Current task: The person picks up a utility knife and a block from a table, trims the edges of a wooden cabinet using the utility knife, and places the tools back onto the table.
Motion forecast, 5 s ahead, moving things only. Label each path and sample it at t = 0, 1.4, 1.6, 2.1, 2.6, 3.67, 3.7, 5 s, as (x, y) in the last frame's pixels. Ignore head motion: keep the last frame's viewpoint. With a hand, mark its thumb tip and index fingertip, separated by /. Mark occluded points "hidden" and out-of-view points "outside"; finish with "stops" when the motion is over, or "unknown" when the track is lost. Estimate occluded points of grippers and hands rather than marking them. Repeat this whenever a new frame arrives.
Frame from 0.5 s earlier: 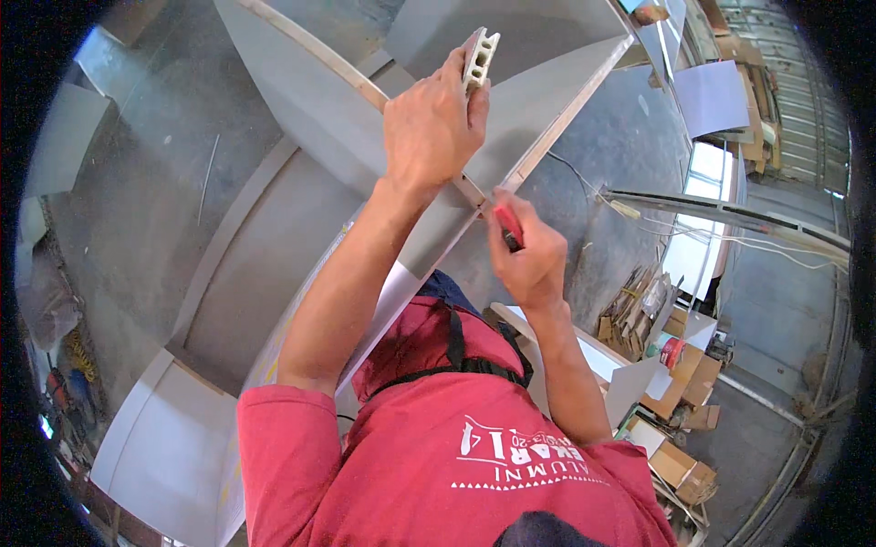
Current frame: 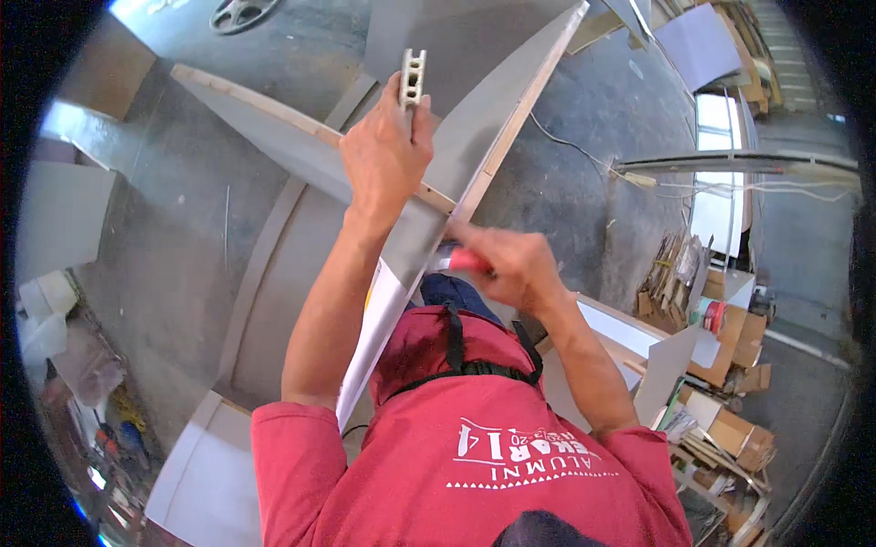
red utility knife: (465, 260) hidden hidden (642, 84) outside outside outside hidden
white hollow sanding block: (412, 82) (609, 47) (623, 28) outside outside outside outside hidden
left hand: (422, 102)/(398, 77) (612, 29)/(595, 32) (622, 14)/(611, 17) outside outside outside/(415, 1) outside outside
right hand: (475, 254)/(469, 224) (551, 269)/(553, 272) (557, 249)/(559, 253) (633, 81)/(633, 87) outside outside outside outside

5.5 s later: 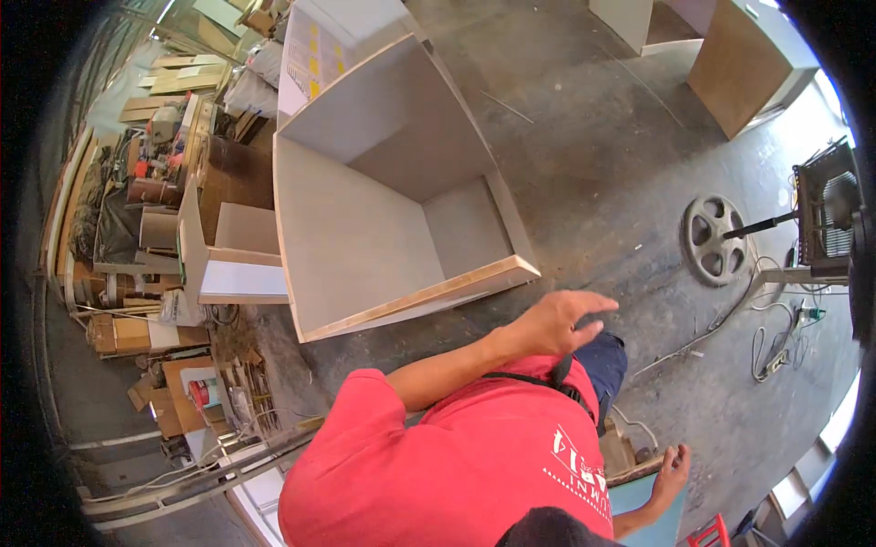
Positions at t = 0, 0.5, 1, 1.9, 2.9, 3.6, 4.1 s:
left hand: (599, 330)/(617, 307) (710, 355)/(717, 336) (797, 327)/(799, 325) unknown
right hand: (671, 452)/(682, 448) (726, 425)/(736, 425) (779, 394)/(780, 399) (776, 405)/(772, 407) (782, 426)/(778, 427) (798, 398)/(793, 398) (802, 384)/(800, 371)

